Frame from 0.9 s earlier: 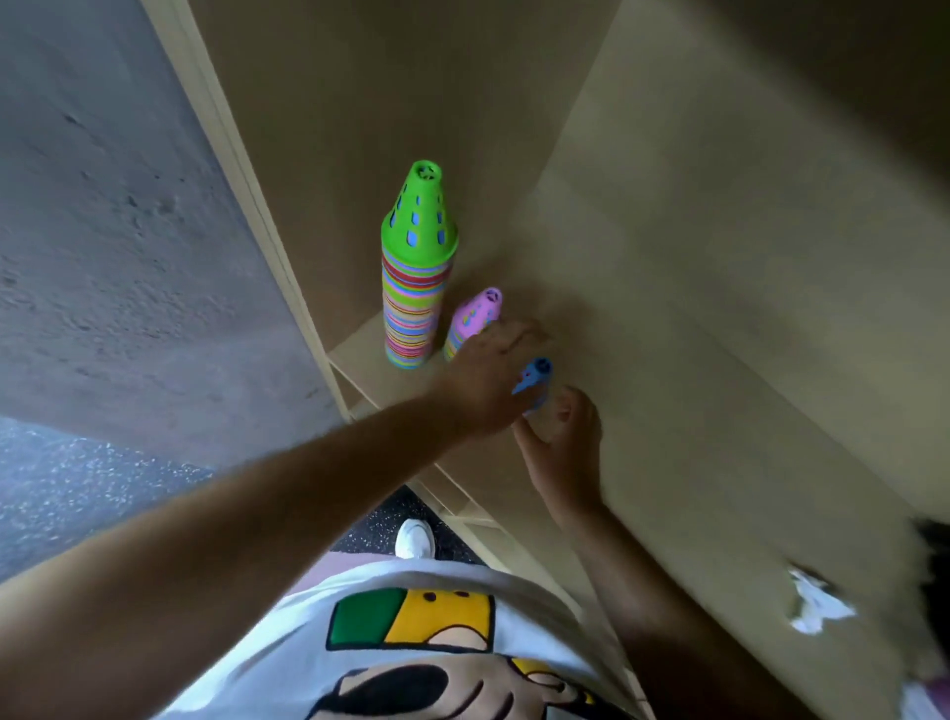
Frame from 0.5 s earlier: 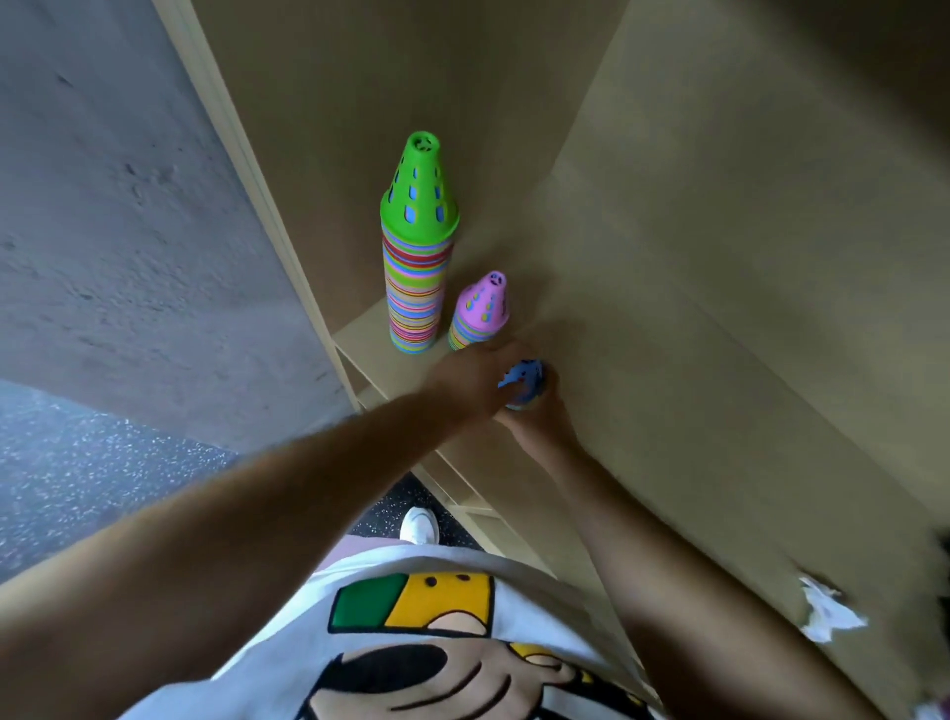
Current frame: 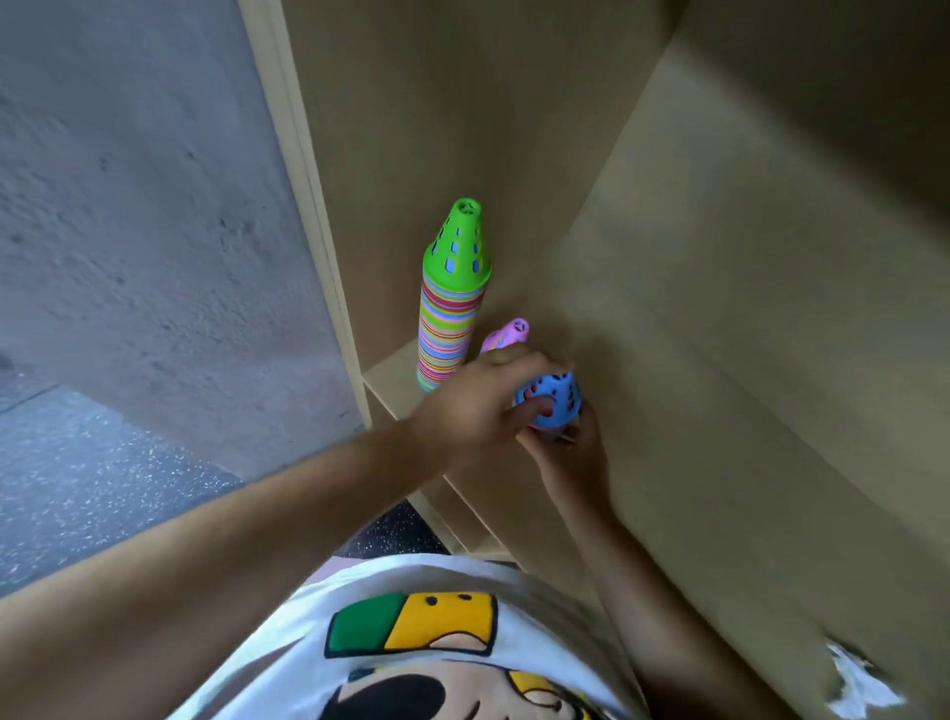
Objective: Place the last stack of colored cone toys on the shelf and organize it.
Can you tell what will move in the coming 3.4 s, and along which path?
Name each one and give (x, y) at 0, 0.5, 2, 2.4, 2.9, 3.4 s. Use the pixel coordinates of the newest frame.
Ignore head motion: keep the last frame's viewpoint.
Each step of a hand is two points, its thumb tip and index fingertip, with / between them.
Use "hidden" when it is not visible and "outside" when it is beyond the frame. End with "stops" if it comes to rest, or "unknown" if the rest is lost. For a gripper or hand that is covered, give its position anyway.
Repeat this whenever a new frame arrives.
blue-topped stack of toy cones: (549, 404) (534, 82) (475, 211) stops
pink-topped stack of toy cones: (505, 338) (505, 338) (501, 380) (518, 372) outside (544, 7)
left hand: (544, 395)/(550, 362) (545, 46)/outside (482, 390)/(497, 369) (528, 372)/(522, 326) outside (553, 14)/outside
right hand: (512, 431)/(550, 394) (471, 168)/(530, 113) (470, 407)/(495, 369) (489, 414)/(514, 388) outside (469, 130)/(503, 142)

